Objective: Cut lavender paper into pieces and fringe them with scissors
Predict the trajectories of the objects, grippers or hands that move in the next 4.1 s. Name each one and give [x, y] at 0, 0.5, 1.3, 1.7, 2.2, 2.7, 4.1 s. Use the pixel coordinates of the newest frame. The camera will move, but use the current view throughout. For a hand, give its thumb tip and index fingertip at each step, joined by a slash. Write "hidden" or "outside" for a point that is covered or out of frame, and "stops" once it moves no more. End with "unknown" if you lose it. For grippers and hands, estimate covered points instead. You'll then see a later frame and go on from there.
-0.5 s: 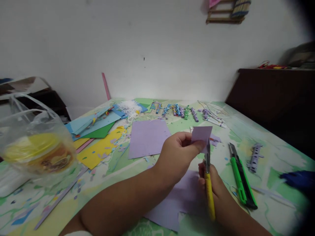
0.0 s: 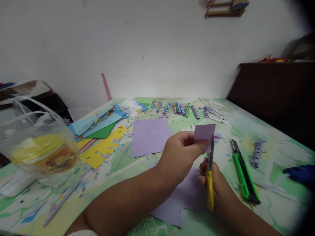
red and yellow handled scissors: [209, 173] [208, 173] [212, 176] [212, 180] [212, 181] [212, 184] [265, 169]
small lavender paper piece: [204, 136] [205, 136] [212, 145] [214, 150] [211, 150] [213, 155] hidden
left hand: [210, 143]/[209, 143] [213, 142]/[211, 144] [220, 152]/[217, 154] [221, 155]/[217, 157] [221, 151]/[218, 155] [219, 150]/[209, 169] [206, 157]/[206, 157]

